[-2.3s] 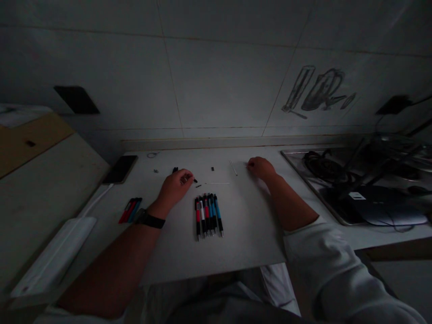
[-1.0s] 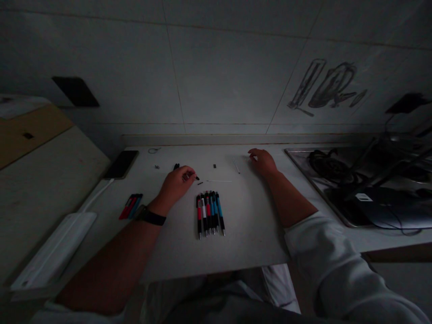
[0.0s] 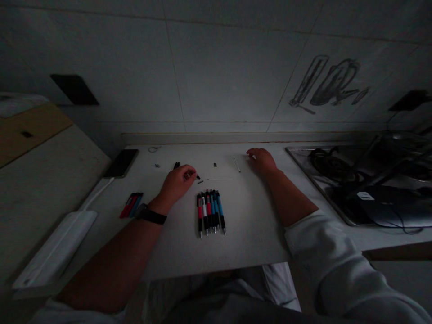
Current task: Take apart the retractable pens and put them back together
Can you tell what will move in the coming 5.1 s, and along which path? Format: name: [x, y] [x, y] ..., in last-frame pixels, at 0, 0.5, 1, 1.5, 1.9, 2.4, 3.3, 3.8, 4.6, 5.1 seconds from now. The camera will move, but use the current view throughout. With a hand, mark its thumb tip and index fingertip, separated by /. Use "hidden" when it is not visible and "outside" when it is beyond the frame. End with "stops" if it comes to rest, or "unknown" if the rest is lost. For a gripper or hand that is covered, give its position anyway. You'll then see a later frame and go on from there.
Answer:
thin white ink refill: [220, 179] [220, 179] [220, 179] [220, 179] [220, 179] [220, 179] [220, 179] [220, 179] [223, 178] [238, 175]
right hand: [251, 157]/[246, 154] [251, 158]/[246, 154] [253, 159]/[251, 151] [251, 158]/[250, 157] [251, 159]/[250, 157] [246, 163]/[239, 160] [234, 172]/[230, 169] [232, 174]/[230, 170] [229, 181]/[226, 182] [246, 173]/[242, 174]

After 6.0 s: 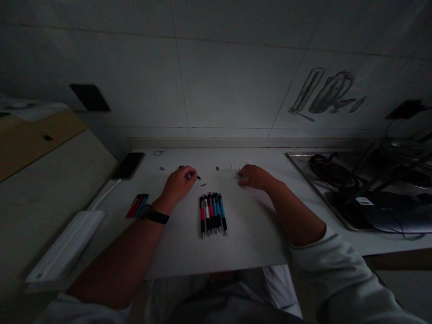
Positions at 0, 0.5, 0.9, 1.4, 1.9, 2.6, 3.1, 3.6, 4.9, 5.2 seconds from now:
black pen grip section: [198, 177] [198, 177] [197, 177] [198, 177] [199, 174] [212, 178] stops
left hand: [196, 176]/[196, 174] [196, 176]/[196, 175] [196, 176]/[196, 174] [196, 176]/[196, 175] [196, 173]/[196, 172] [207, 181]/[207, 179] [206, 179]/[207, 180] [206, 179]/[206, 181] [164, 169]/[167, 170] [162, 170]/[165, 171]
right hand: [240, 184]/[238, 176] [239, 177]/[235, 172] [235, 178]/[233, 171] [235, 178]/[230, 171] [233, 176]/[230, 169] [218, 179]/[218, 184] [216, 181]/[217, 181] [217, 179]/[218, 185] [219, 180]/[218, 178] [218, 181]/[217, 179]

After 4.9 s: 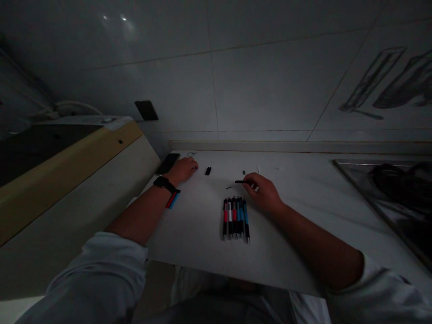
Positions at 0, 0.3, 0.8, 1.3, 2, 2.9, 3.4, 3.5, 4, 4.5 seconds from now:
left hand: [195, 169]/[197, 170] [193, 169]/[196, 170] [193, 170]/[195, 170] [192, 172]/[195, 172] [189, 172]/[196, 169] [189, 173]/[195, 172] [194, 173]/[196, 173] [193, 172]/[195, 172] [189, 173]/[195, 168] [237, 196]/[244, 184]

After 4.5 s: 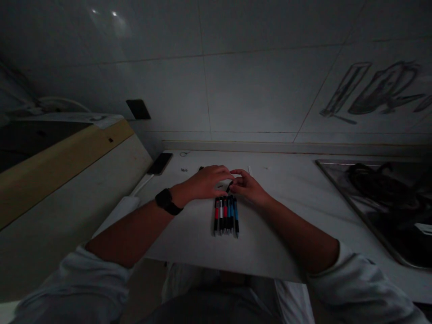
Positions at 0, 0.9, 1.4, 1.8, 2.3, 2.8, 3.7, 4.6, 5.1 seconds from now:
black pen grip section: [229, 187] [203, 170] [203, 169] [203, 170] hidden hidden hidden [203, 170] [203, 170]
small dark pen spring: [220, 186] [220, 186] [220, 186] [222, 185] [241, 170] [239, 171] stops
left hand: [228, 194]/[235, 182] [203, 176]/[206, 167] [203, 176]/[206, 169] [203, 176]/[207, 167] [209, 169]/[209, 159] [208, 172]/[212, 168] [203, 166]/[205, 162] [178, 174]/[182, 165] [180, 176]/[184, 167]
right hand: [231, 188]/[231, 174] [228, 188]/[225, 185] [225, 187]/[220, 185] [224, 185]/[223, 186] [244, 170]/[245, 170] [244, 172]/[242, 171] [240, 174]/[238, 172] [242, 176]/[237, 173] [243, 183]/[239, 181]

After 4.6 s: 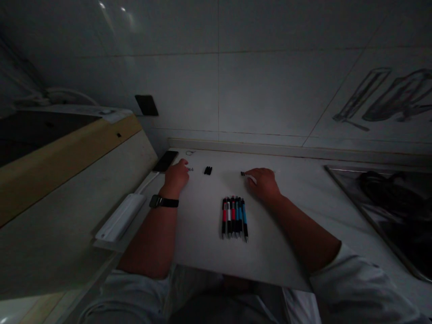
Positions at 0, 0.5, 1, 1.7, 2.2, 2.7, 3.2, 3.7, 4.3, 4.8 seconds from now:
blue retractable pen: [244, 220] [244, 220] [244, 220] [246, 219] [254, 217] [242, 195] [241, 178] stops
left hand: [184, 173]/[189, 164] [186, 175]/[190, 166] [185, 175]/[191, 166] [210, 172]/[213, 168] [239, 196]/[241, 192] [237, 194]/[239, 193] [228, 180]/[228, 177] [227, 179]/[227, 178] stops
right hand: [249, 178]/[245, 175] [252, 185]/[247, 184] [246, 193]/[242, 193] [246, 208]/[241, 196] [250, 206]/[248, 194] [244, 197]/[241, 180] [253, 181]/[251, 183] [252, 182]/[250, 179] [252, 182]/[250, 187] [250, 183]/[250, 182]

